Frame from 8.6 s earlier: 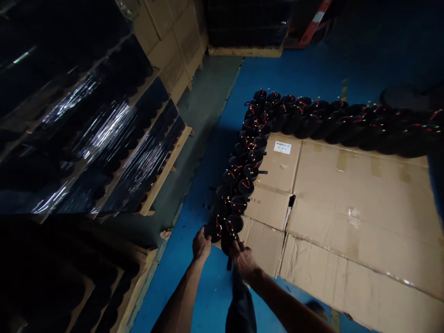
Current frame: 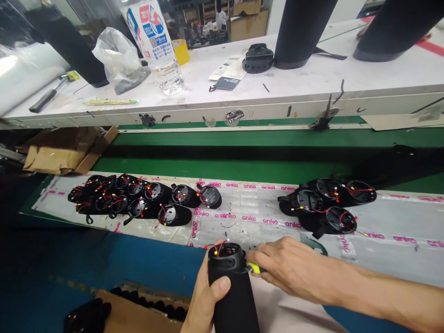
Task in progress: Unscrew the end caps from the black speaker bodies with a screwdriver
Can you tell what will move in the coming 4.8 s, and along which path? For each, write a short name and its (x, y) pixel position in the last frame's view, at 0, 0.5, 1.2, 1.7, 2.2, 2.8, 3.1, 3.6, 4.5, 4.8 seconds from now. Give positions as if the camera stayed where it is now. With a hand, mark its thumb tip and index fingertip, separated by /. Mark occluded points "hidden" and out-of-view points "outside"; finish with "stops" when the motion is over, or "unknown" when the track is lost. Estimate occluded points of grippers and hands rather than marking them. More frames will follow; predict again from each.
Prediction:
black cylindrical speaker body: (232, 292) (234, 289) (244, 295) (245, 300) (235, 307) (238, 315) (240, 312) (244, 311) (236, 305) (237, 302)
yellow and black utility knife: (255, 268) (257, 266) (260, 274) (255, 275) (258, 263) (254, 273) (256, 271) (260, 276) (260, 254) (253, 268)
left hand: (225, 276)/(222, 242) (226, 275)/(223, 243) (236, 281)/(226, 249) (235, 279)/(224, 251) (215, 282)/(217, 255) (223, 287)/(222, 254) (226, 284)/(225, 254) (234, 287)/(224, 256) (221, 283)/(217, 255) (217, 268)/(208, 249)
right hand: (259, 270)/(254, 266) (258, 266)/(259, 264) (271, 267)/(266, 271) (272, 269)/(262, 272) (258, 270)/(261, 266) (254, 276)/(259, 271) (256, 274)/(260, 269) (264, 268)/(264, 274) (251, 263)/(246, 249) (240, 289)/(234, 247)

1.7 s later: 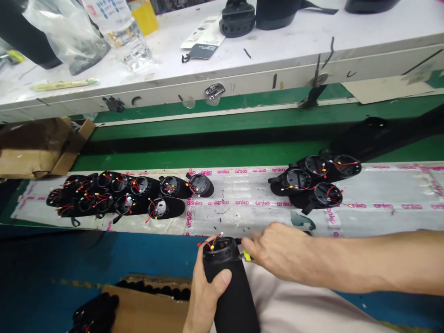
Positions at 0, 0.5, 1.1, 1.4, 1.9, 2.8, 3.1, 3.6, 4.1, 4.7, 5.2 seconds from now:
black cylindrical speaker body: (232, 289) (226, 291) (229, 296) (230, 295) (232, 298) (228, 291) (231, 285) (236, 283) (227, 296) stops
yellow and black utility knife: (248, 256) (250, 245) (246, 256) (248, 253) (252, 258) (251, 237) (244, 251) (262, 273) (244, 262) (239, 267) (238, 268)
left hand: (226, 265)/(216, 238) (208, 270)/(209, 243) (215, 274)/(215, 242) (217, 271)/(218, 241) (226, 273)/(216, 243) (213, 270)/(209, 243) (209, 256)/(200, 238) (209, 272)/(216, 241) (213, 275)/(197, 245) (212, 274)/(195, 249) (216, 270)/(190, 253)
right hand: (263, 249)/(254, 253) (249, 252)/(252, 248) (246, 258)/(251, 253) (248, 256)/(251, 251) (255, 250)/(256, 255) (242, 247)/(237, 234) (231, 273)/(226, 233) (246, 266)/(229, 253) (245, 270)/(245, 268) (239, 272)/(242, 274) (246, 274)/(241, 274)

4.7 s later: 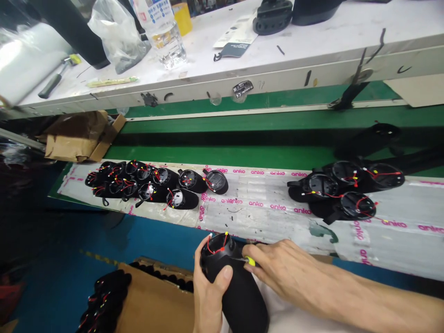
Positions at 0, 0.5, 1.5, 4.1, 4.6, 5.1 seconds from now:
black cylindrical speaker body: (237, 286) (236, 284) (233, 278) (241, 271) (242, 267) (239, 268)
yellow and black utility knife: (251, 262) (250, 263) (246, 263) (251, 241) (253, 235) (253, 239)
left hand: (225, 263)/(208, 239) (228, 260)/(203, 242) (216, 258)/(205, 239) (215, 240)/(221, 226) (214, 246)/(218, 226) (219, 244)/(216, 226)
right hand: (251, 267)/(254, 269) (258, 270)/(252, 269) (258, 271)/(244, 262) (248, 239)/(253, 242) (242, 245)/(231, 226) (249, 241)/(253, 242)

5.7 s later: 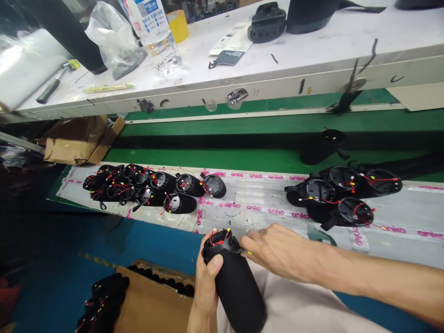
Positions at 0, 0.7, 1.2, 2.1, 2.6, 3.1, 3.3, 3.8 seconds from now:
black cylindrical speaker body: (234, 281) (233, 281) (228, 279) (206, 207) (203, 204) (198, 206) stops
yellow and black utility knife: (248, 253) (250, 245) (252, 240) (220, 194) (273, 147) (301, 143) (299, 158) (264, 231)
black cylindrical speaker body: (323, 147) (323, 147) (323, 147) (323, 147) (323, 147) (287, 142) (261, 165) (227, 278)
left hand: (218, 253)/(214, 232) (219, 257)/(205, 238) (199, 253)/(202, 236) (210, 208)/(196, 196) (208, 204)/(195, 192) (217, 220)/(207, 206) (241, 218)/(231, 195) (237, 247)/(223, 214)
right hand: (247, 251)/(253, 254) (254, 252)/(253, 258) (243, 244)/(239, 237) (222, 196)/(218, 194) (266, 159)/(269, 151) (293, 152)/(297, 149) (286, 174)/(292, 171) (261, 238)/(262, 235)

